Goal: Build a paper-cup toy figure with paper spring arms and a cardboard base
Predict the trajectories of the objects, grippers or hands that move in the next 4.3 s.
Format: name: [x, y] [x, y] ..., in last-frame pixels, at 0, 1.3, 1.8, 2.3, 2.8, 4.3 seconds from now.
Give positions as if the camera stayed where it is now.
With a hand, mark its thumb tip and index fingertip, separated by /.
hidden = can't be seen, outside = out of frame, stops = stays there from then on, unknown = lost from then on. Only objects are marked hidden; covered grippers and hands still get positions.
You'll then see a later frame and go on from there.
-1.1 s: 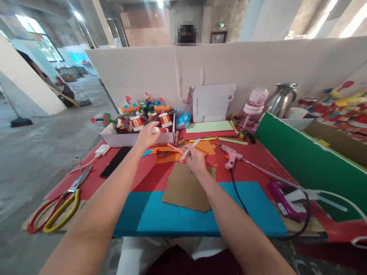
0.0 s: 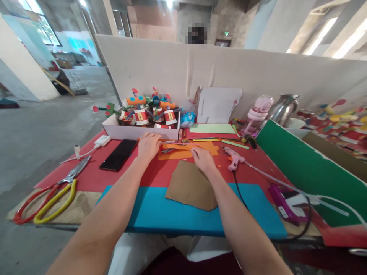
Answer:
brown cardboard sheet: [192, 186] [193, 187] [193, 188] [192, 203] [173, 173] [216, 183]
left hand: [161, 141]/[164, 141] [188, 180]/[184, 165] [189, 185]/[185, 166] [185, 184]/[181, 176] [164, 156]/[158, 158] [170, 137]/[169, 141]
right hand: [192, 151]/[189, 153] [204, 143]/[199, 144] [201, 145]/[196, 145] [203, 144]/[197, 144] [212, 141]/[204, 144] [240, 187]/[228, 183]

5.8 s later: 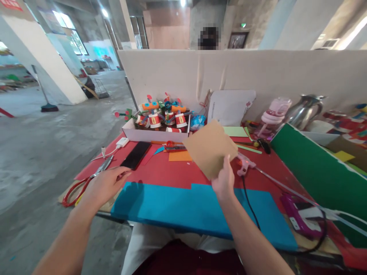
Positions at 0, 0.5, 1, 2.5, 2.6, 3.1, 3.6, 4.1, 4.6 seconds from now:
brown cardboard sheet: [210, 149] [213, 137] [217, 138] [224, 132] stops
large scissors with yellow and red handles: [89, 182] [102, 179] [116, 176] [194, 157] stops
right hand: [227, 153]/[220, 151] [219, 144]/[216, 142] [226, 145]/[219, 141] [217, 144]/[215, 143] [217, 144]/[215, 143] [216, 144]/[215, 142] [215, 144]/[215, 142] [216, 144]/[215, 142] [218, 143]/[218, 140]

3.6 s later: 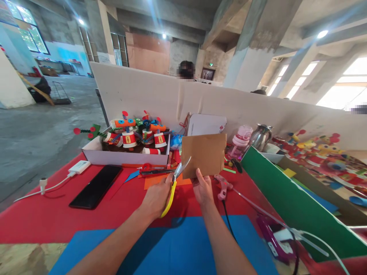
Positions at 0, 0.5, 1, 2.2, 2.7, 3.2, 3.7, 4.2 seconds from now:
brown cardboard sheet: [204, 156] [203, 156] [203, 155] [201, 155] [200, 155] [196, 156] stops
left hand: [167, 189]/[172, 173] [168, 191]/[172, 177] [168, 189]/[171, 177] [167, 189]/[171, 177] [168, 191]/[171, 179] [166, 190]/[169, 179] [167, 191]/[170, 182] [169, 192]/[172, 185]

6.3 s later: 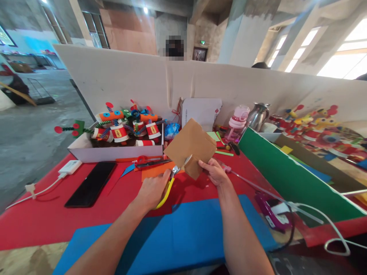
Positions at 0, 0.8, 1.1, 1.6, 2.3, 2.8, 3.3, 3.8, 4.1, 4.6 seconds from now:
brown cardboard sheet: [191, 147] [192, 149] [193, 151] [178, 138] [185, 143] [177, 147] stops
right hand: [199, 162]/[197, 158] [201, 163]/[198, 159] [202, 164]/[199, 161] [216, 149]/[201, 152] [192, 155]/[192, 152] [187, 158]/[186, 157] [188, 159]/[189, 155] [189, 159]/[189, 157] stops

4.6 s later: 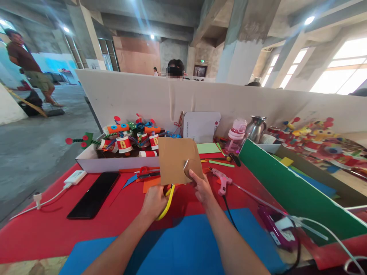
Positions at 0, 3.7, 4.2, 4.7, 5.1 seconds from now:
brown cardboard sheet: [179, 160] [169, 171] [161, 179] [161, 181] [158, 185]
large scissors with yellow and red handles: hidden [155, 196] [148, 206] [148, 206] [157, 194]
right hand: [189, 170]/[190, 169] [184, 177]/[185, 180] [180, 182]/[179, 181] [183, 184]/[183, 183] [190, 181]/[190, 181]

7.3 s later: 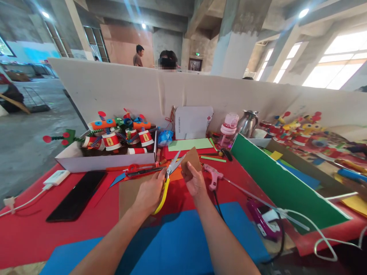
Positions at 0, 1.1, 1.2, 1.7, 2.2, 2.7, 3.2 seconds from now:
left hand: [162, 186]/[165, 169] [164, 184]/[168, 174] [164, 184]/[168, 174] [163, 184]/[167, 177] [164, 185]/[166, 180] [163, 187]/[166, 181] [160, 185]/[165, 177]

